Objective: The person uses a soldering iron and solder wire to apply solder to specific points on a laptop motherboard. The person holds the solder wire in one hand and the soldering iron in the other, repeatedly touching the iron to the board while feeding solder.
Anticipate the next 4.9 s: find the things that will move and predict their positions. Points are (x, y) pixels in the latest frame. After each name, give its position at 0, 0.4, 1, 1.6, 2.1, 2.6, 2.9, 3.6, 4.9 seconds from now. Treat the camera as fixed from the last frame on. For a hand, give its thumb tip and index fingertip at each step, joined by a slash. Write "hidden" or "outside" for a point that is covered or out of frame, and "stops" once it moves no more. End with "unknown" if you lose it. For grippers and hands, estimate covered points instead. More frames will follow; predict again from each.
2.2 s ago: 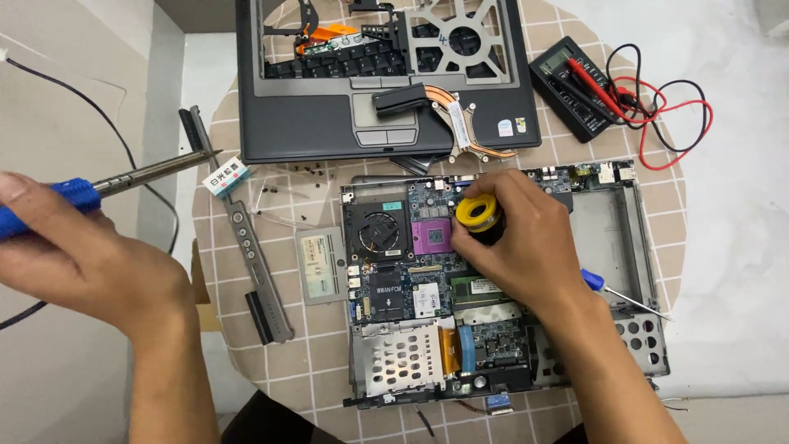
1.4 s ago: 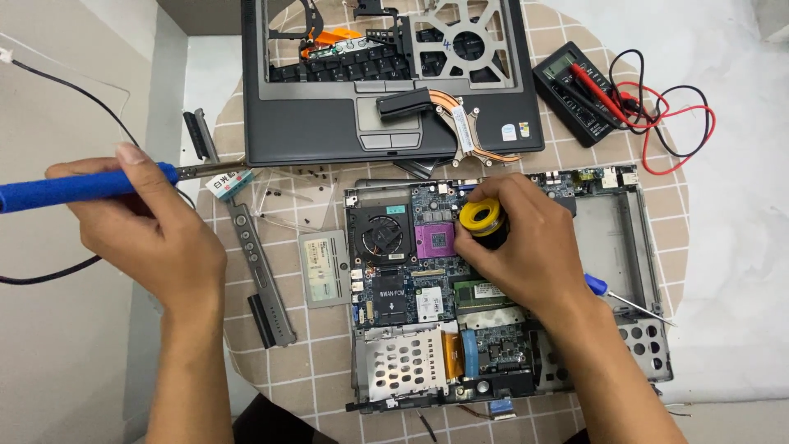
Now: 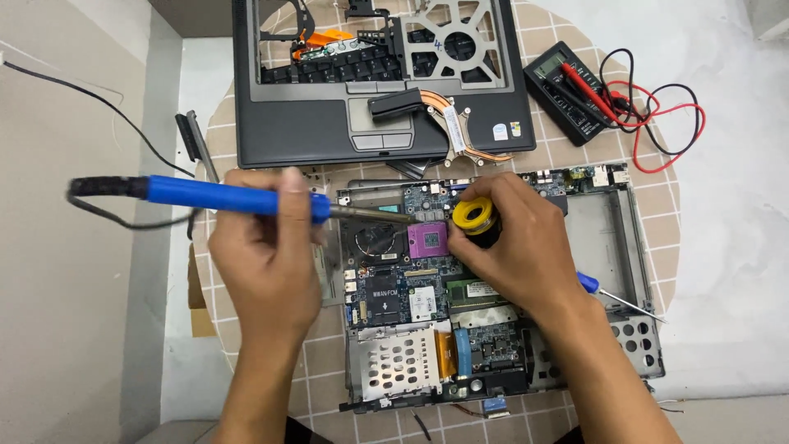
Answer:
blue soldering iron: (253, 201) (298, 204) (302, 206) (308, 204) (313, 214) (312, 217) (299, 225) (284, 220) (308, 222)
left hand: (293, 180)/(299, 199) (337, 184)/(335, 203) (344, 186)/(342, 206) (352, 186)/(348, 204) (365, 202)/(354, 206) (380, 213)/(361, 208) (361, 230)/(356, 214) (347, 220)/(343, 209) (369, 223)/(365, 212)

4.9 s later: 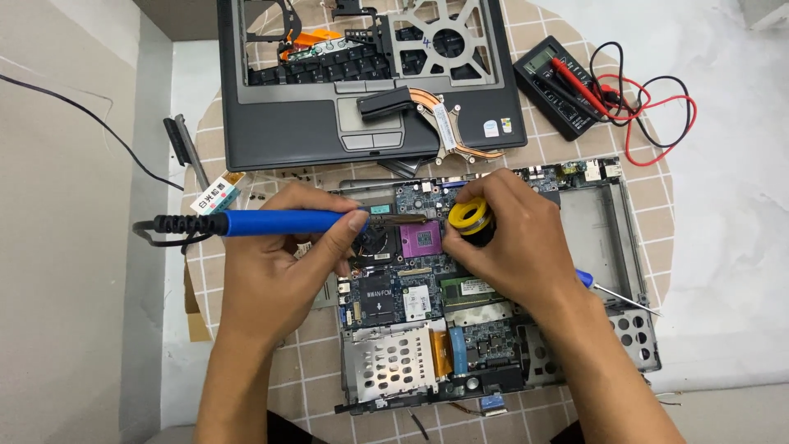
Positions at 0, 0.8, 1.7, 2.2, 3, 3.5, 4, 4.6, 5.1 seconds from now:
blue soldering iron: (296, 222) (295, 223) (299, 229) (302, 232) (301, 231) (300, 227) (297, 226) (293, 221) (275, 215)
left hand: (358, 221)/(355, 211) (354, 223)/(353, 210) (362, 231)/(360, 217) (365, 233)/(363, 219) (361, 228)/(361, 220) (362, 229)/(360, 216) (359, 224)/(358, 215) (355, 222)/(351, 211) (339, 211)/(337, 205)

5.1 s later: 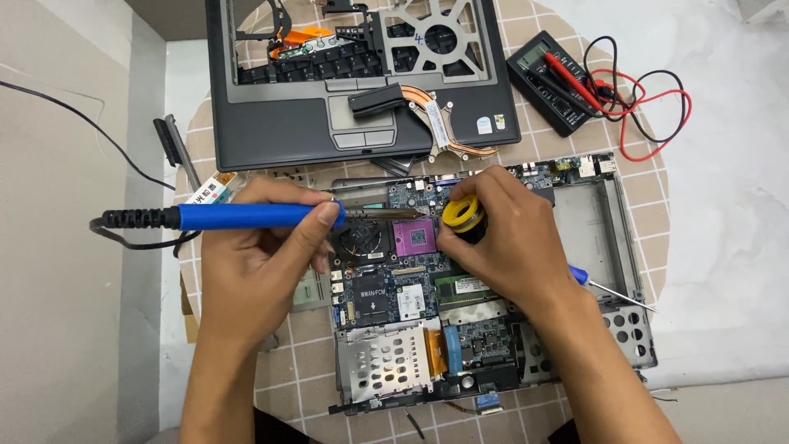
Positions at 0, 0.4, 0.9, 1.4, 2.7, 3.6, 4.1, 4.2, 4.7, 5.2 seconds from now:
blue soldering iron: (265, 216) (281, 219) (286, 230) (28, 227) (74, 200) (24, 223) (267, 205) (269, 204) (277, 203) (281, 201)
left hand: (330, 211)/(328, 205) (344, 218)/(340, 207) (352, 228)/(348, 216) outside/(30, 230) (88, 163)/(103, 190) outside/(35, 221) (303, 176)/(305, 214) (305, 175)/(307, 213) (307, 173)/(320, 209) (313, 174)/(327, 203)

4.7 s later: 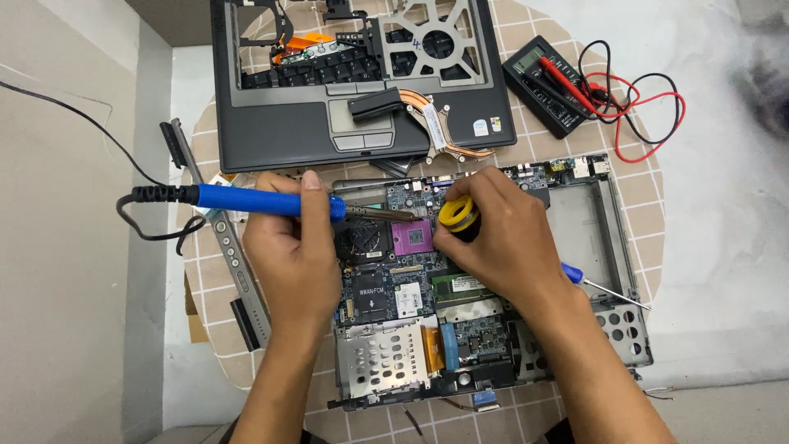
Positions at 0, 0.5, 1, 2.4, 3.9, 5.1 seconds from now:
blue soldering iron: (277, 203) (282, 202) (286, 209) (285, 218) (282, 217) (290, 226)
left hand: (307, 175)/(319, 209) (312, 176)/(326, 204) (330, 189)/(337, 208) (331, 199)/(340, 211) (333, 198)/(339, 212) (340, 206)/(348, 218)

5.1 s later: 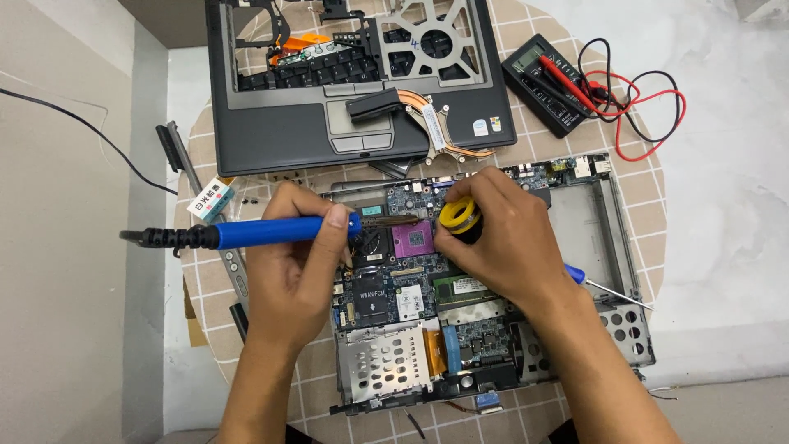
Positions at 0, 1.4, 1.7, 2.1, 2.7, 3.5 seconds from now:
blue soldering iron: (288, 229) (281, 228) (277, 235) (274, 236) (271, 236) (265, 234)
left hand: (338, 209)/(347, 220) (336, 220)/(329, 215) (331, 233)/(329, 219) (325, 239)/(317, 226) (320, 245)/(335, 229) (305, 222)/(328, 231)

